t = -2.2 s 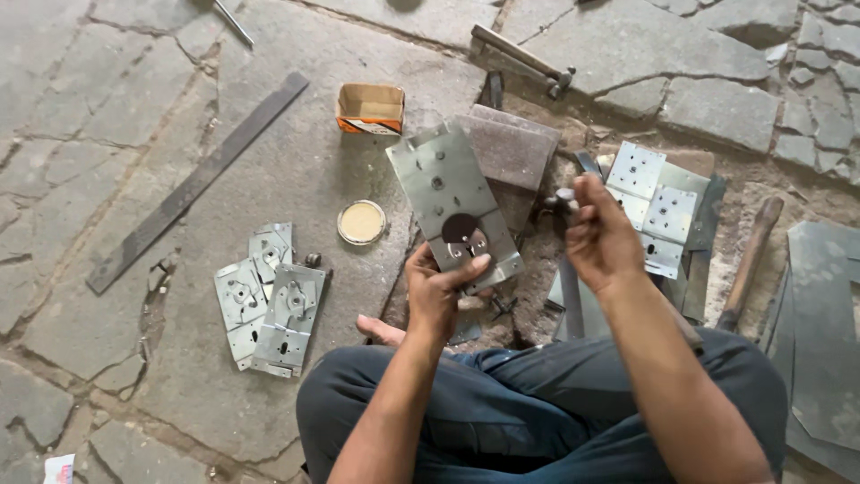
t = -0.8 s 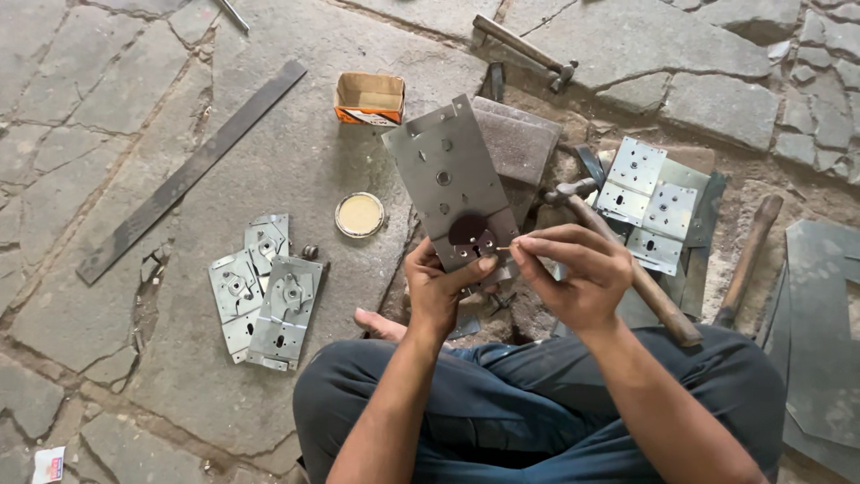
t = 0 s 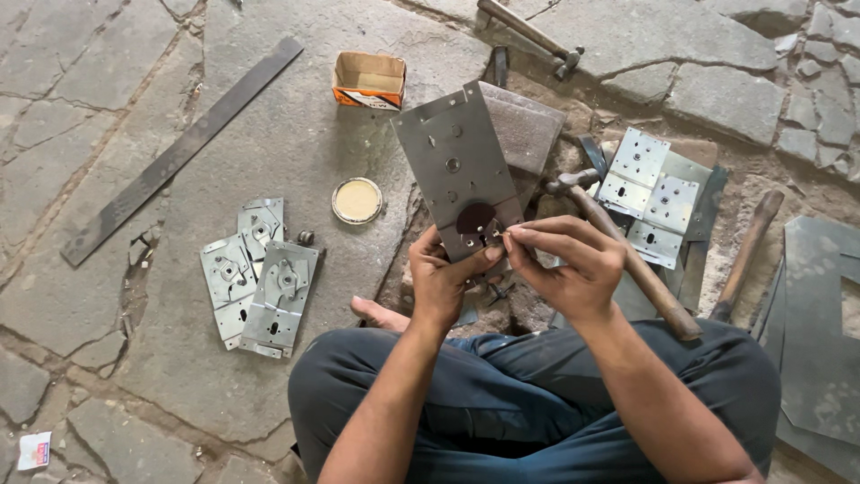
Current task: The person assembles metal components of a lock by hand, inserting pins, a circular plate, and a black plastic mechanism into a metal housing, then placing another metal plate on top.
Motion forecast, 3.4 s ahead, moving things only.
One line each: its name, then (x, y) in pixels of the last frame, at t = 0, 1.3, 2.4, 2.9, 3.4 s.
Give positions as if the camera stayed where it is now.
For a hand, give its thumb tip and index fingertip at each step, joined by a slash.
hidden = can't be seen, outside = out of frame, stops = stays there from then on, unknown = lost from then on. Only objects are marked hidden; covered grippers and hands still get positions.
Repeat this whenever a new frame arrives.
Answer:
circular metal keyhole plate: (478, 226) (483, 224) (485, 227) (476, 223) (467, 203)
thin metal pin: (497, 235) (489, 244) (474, 250) hidden hidden
left hand: (494, 249)/(483, 224) (495, 252)/(484, 226) (492, 252)/(484, 227) (492, 253)/(480, 224) (481, 232)/(468, 202)
right hand: (509, 239)/(519, 231) (499, 249)/(504, 237) (488, 253)/(494, 252) (528, 201)/(527, 192) (389, 192)/(396, 185)

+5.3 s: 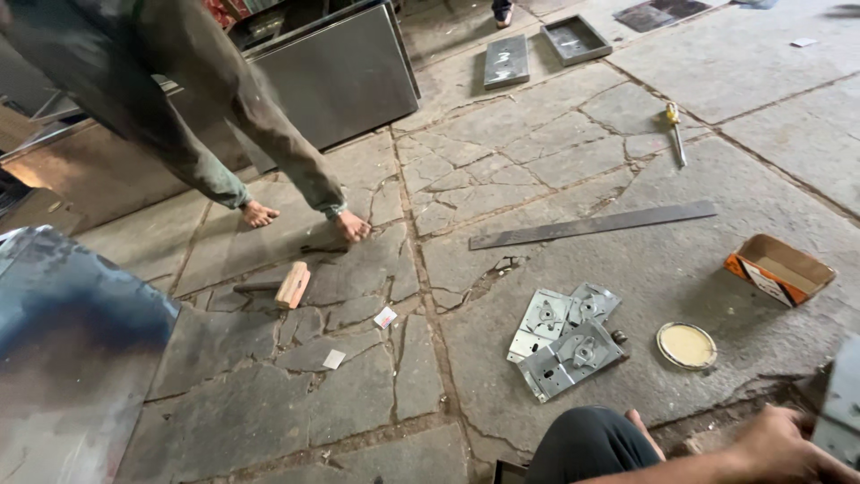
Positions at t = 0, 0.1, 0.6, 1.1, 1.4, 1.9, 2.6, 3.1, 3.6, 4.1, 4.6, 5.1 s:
rectangular metal lock plate: (841, 403) outside (843, 403) (806, 396) outside outside outside stops
rectangular metal lock plate: (571, 360) (571, 360) (571, 360) (571, 360) (571, 360) (571, 360) (571, 360) (564, 345) (833, 456) outside outside outside
black lock mechanism: hidden hidden hidden hidden (787, 445) (811, 440) (749, 348) (720, 322) (788, 391) outside (811, 439) outside
left hand: outside (858, 460)/(847, 438) (853, 483)/(842, 446) (747, 391)/(789, 408) (748, 390)/(786, 419) (764, 385)/(797, 410) (706, 313)/(741, 327) (675, 295)/(707, 301) (804, 378)/(776, 359) outside (841, 445)/(821, 438) outside

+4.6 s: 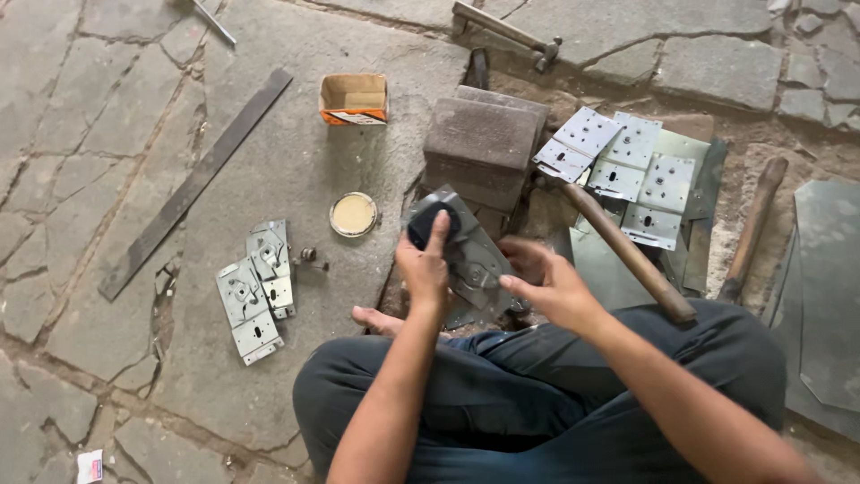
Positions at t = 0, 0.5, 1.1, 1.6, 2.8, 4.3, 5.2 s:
rectangular metal lock plate: (464, 258) (481, 261) (486, 263) (476, 272) (507, 306) (505, 296) (504, 297)
black lock mechanism: (433, 226) (460, 233) (463, 234) (444, 232) (505, 259) stops
left hand: (442, 219)/(440, 217) (474, 227)/(464, 219) (479, 230)/(470, 219) (450, 225)/(452, 221) (475, 237)/(498, 248) (514, 273)/(500, 243) (507, 267)/(496, 244)
right hand: (499, 281)/(500, 239) (485, 262)/(513, 202) (491, 260)/(508, 207) (507, 251)/(524, 196) (503, 284)/(515, 201) (508, 298)/(535, 209) (503, 300)/(531, 212)

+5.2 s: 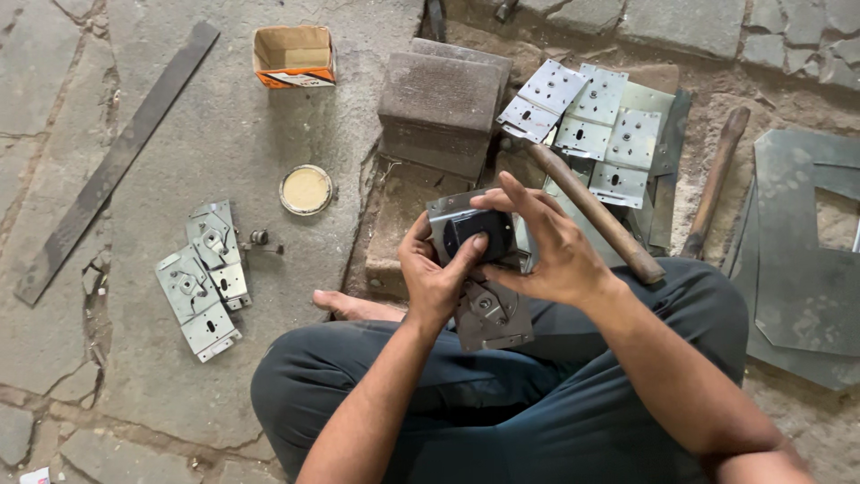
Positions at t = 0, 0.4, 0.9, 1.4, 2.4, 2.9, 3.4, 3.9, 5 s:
rectangular metal lock plate: (481, 270) (482, 268) (480, 268) (481, 268) (477, 266) (479, 267) (469, 257) (473, 260) (478, 260)
black lock mechanism: (478, 235) (478, 236) (477, 236) (474, 234) (472, 230) (473, 230) (465, 222) (464, 225) (474, 229)
left hand: (482, 237)/(468, 211) (482, 238)/(467, 210) (482, 238)/(467, 210) (478, 237)/(462, 209) (476, 230)/(463, 207) (476, 233)/(463, 208) (467, 223)/(454, 202) (471, 223)/(456, 201) (478, 230)/(463, 205)
right hand: (479, 272)/(508, 174) (480, 271)/(516, 174) (481, 273)/(519, 171) (478, 271)/(521, 169) (480, 263)/(514, 166) (478, 269)/(523, 168) (484, 284)/(533, 165) (552, 231)/(545, 141) (551, 198)/(510, 185)

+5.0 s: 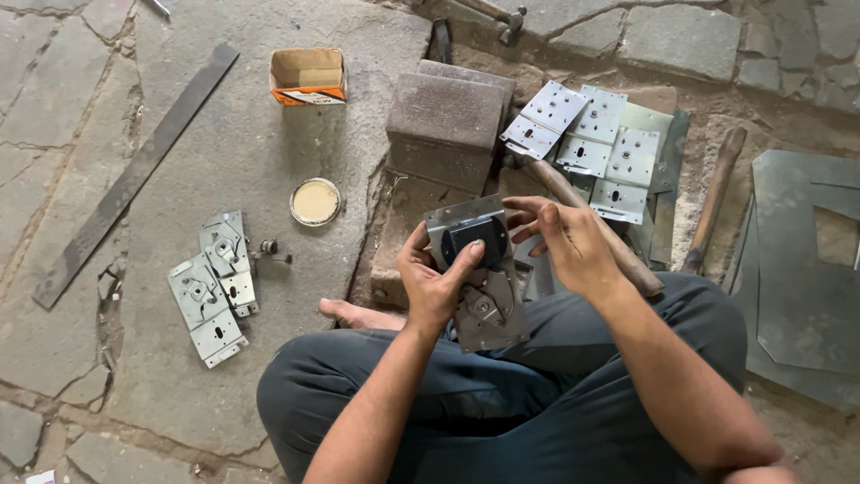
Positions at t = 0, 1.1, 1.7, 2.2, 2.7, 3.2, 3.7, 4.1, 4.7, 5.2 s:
rectangular metal lock plate: (478, 273) (427, 369) (443, 269) (485, 176) (467, 183) (467, 184) (468, 189) (444, 170) (410, 159) (421, 160)
left hand: (478, 244)/(464, 221) (498, 424)/(542, 380) (478, 320)/(529, 299) (482, 263)/(445, 192) (491, 250)/(480, 218) (489, 259)/(479, 226) (489, 257)/(483, 227) (466, 239)/(458, 212) (449, 239)/(437, 208) (453, 240)/(442, 211)
right hand: (547, 214)/(510, 203) (492, 343)/(434, 328) (491, 280)/(453, 249) (501, 220)/(499, 168) (492, 226)/(490, 177) (493, 229)/(493, 179) (499, 233)/(491, 185) (508, 235)/(505, 209) (496, 283)/(491, 260) (509, 215)/(494, 207)

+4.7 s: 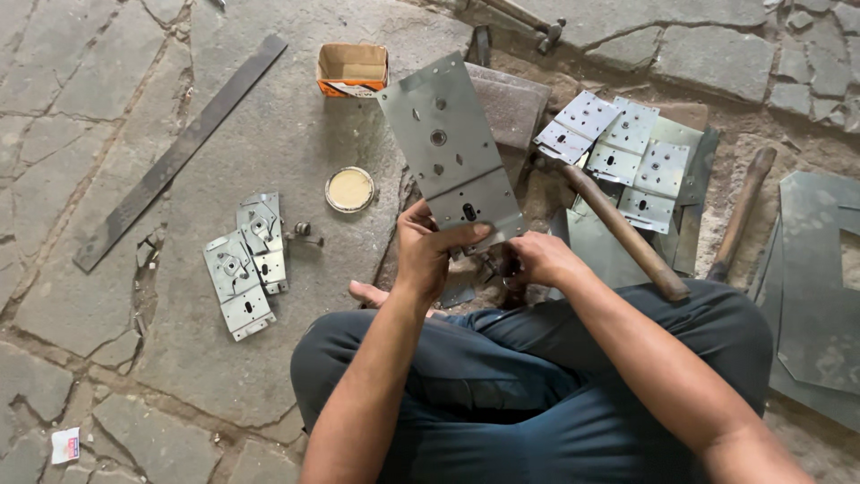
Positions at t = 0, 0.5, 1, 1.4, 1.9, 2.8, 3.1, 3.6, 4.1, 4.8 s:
rectangular metal lock plate: (449, 153) (458, 156) (455, 156) (445, 151) (448, 157) (463, 165) (447, 163) (439, 151) (453, 147) (441, 150)
circular metal keyhole plate: (508, 263) (508, 263) (508, 263) (513, 264) (522, 242) (540, 275) (527, 260) stops
right hand: (514, 285)/(510, 261) (534, 215)/(520, 207) (528, 227)/(524, 212) (511, 273)/(503, 247) (529, 238)/(529, 222) (527, 263)/(527, 254) (513, 220)/(507, 218) (508, 214)/(503, 198) (521, 213)/(518, 197) (514, 215)/(511, 199)

